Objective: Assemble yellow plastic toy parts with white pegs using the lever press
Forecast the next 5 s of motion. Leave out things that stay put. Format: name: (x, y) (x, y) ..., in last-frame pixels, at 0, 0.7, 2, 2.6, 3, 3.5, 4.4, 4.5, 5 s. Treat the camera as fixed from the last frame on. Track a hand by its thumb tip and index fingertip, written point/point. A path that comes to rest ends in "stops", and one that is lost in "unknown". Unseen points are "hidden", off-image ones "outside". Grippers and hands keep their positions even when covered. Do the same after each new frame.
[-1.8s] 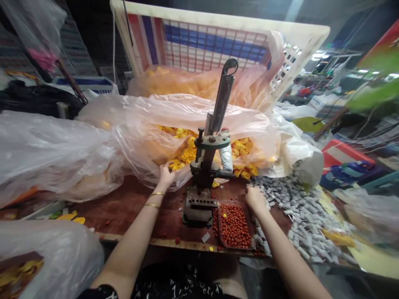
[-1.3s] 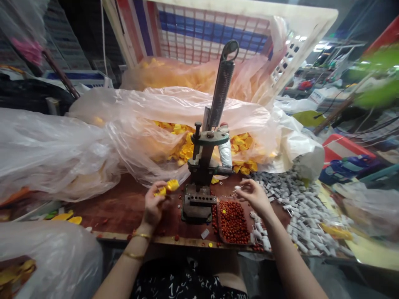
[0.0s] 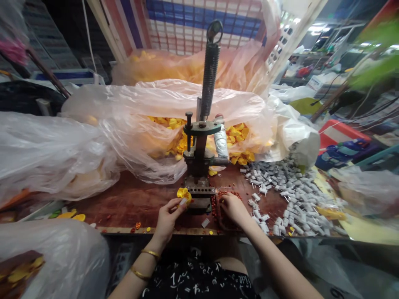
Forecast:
press lever with taped handle: (221, 140) (221, 140) (225, 128) (222, 136) (221, 142) stops
yellow plastic toy shell: (184, 195) (188, 196) (196, 185) (196, 185) (185, 188) (166, 263) (167, 252) (150, 268) hidden
small red bead piece: hidden (194, 198) hidden hidden hidden hidden hidden (155, 282) hidden
left hand: (186, 204)/(185, 198) (186, 200)/(187, 197) (195, 189)/(197, 190) (195, 189)/(196, 190) (186, 188)/(187, 189) (164, 259)/(167, 259) (164, 252)/(163, 254) (147, 267)/(145, 260) (150, 211)/(150, 198)
right hand: (224, 201)/(222, 205) (204, 202)/(201, 202) (231, 102)/(221, 113) unknown

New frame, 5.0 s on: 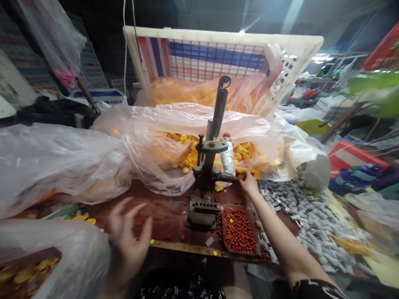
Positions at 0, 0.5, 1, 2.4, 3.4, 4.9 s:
yellow plastic toy shell: (242, 175) (204, 214) (178, 218) (195, 209) (189, 211) (196, 194)
white peg part: hidden hidden (263, 195) hidden hidden (198, 197)
left hand: (159, 219)/(161, 206) (203, 231)/(215, 218) (180, 229)/(179, 228) (190, 227)/(199, 210) (188, 217)/(187, 213) (199, 201)/(200, 196)
right hand: (241, 178)/(242, 176) (219, 220)/(215, 218) (262, 197)/(261, 198) (194, 236)/(191, 233) (215, 223)/(212, 222) (235, 157)/(233, 162)

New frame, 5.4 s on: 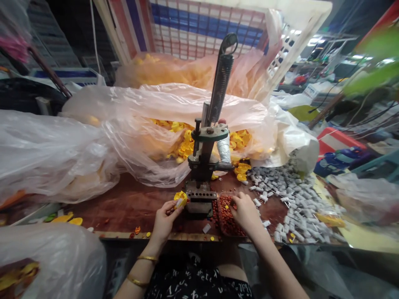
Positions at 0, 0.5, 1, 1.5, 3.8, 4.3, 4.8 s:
yellow plastic toy shell: (180, 199) (186, 196) (188, 196) (188, 197) hidden hidden hidden
yellow plastic toy shell: hidden hidden hidden hidden hidden (165, 175) (157, 180)
white peg part: hidden hidden hidden hidden (246, 188) (233, 195) hidden
small red bead piece: hidden (212, 204) (193, 195) (193, 196) hidden hidden hidden
left hand: (183, 207)/(181, 201) (186, 204)/(185, 197) (189, 203)/(189, 198) (187, 205)/(189, 199) unknown
right hand: (231, 206)/(229, 206) (214, 206)/(210, 205) (196, 202)/(196, 201) (195, 206)/(195, 204) (246, 187)/(245, 183) (230, 199)/(232, 194) (197, 215)/(191, 217)

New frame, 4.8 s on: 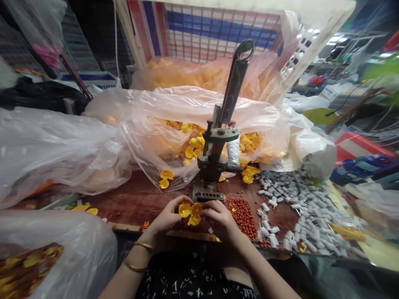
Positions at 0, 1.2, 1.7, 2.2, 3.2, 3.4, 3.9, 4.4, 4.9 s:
press lever with taped handle: (233, 148) (233, 148) (233, 148) (233, 148) (233, 148) (233, 145) (242, 130) (233, 145) (233, 145)
yellow plastic toy shell: (191, 213) (191, 195) (197, 196) (197, 195) (202, 187) (204, 187) (199, 186) hidden hidden
yellow plastic toy shell: (166, 179) (166, 179) (166, 179) (166, 179) (166, 179) (166, 179) (166, 179) (166, 179) (174, 188)
white peg part: hidden (189, 202) hidden hidden (202, 189) (203, 189) hidden hidden hidden
left hand: (187, 220)/(192, 205) (195, 207)/(189, 201) (196, 202)/(195, 196) (197, 201)/(197, 195) (201, 192)/(206, 187) (202, 192)/(207, 191) (204, 185)/(205, 186) (158, 183)/(156, 178) (171, 199)/(173, 188)
right hand: (204, 214)/(197, 215) (247, 212)/(240, 212) (213, 204)/(211, 204) (206, 203)/(205, 201) (245, 164)/(241, 169) (244, 127)/(236, 134) (251, 114)/(238, 119) (264, 191)/(262, 190) (255, 186)/(253, 182)

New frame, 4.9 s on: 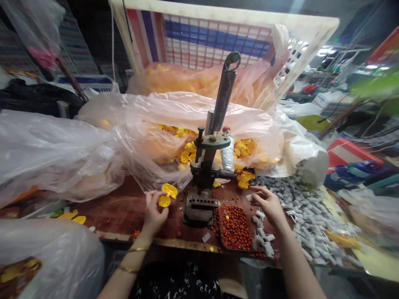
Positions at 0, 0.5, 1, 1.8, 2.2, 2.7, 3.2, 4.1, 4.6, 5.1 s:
press lever with taped handle: (228, 152) (228, 152) (228, 152) (228, 152) (228, 152) (228, 152) (228, 152) (231, 143) (226, 148) (226, 148)
yellow plastic toy shell: (167, 195) (189, 223) (189, 222) (179, 203) (188, 204) (190, 204) (190, 192) (192, 189) hidden hidden
white peg part: (249, 197) (205, 219) (194, 215) (178, 209) (182, 205) (185, 200) (189, 196) (194, 193) hidden hidden
left hand: (163, 206)/(166, 195) (180, 231)/(187, 216) (185, 221)/(195, 215) (187, 214)/(182, 201) (190, 207)/(189, 203) (192, 207)/(191, 202) (194, 198)/(194, 193) (196, 196)/(195, 193) unknown
right hand: (250, 193)/(248, 189) (206, 220)/(204, 216) (196, 234)/(193, 234) (238, 218)/(232, 218) (199, 217)/(195, 214) (197, 215)/(193, 214) (200, 204)/(200, 204) (242, 127)/(228, 134) unknown

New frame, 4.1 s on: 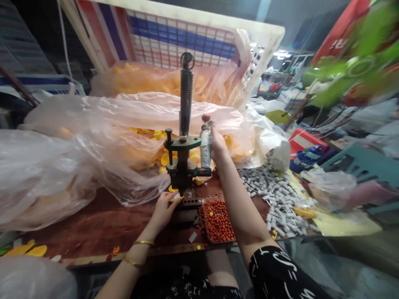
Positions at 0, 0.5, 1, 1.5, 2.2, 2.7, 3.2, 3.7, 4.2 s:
white sack of pegs: (268, 145) (269, 142) (270, 140) (268, 138) (265, 133) (269, 138) (275, 146) stops

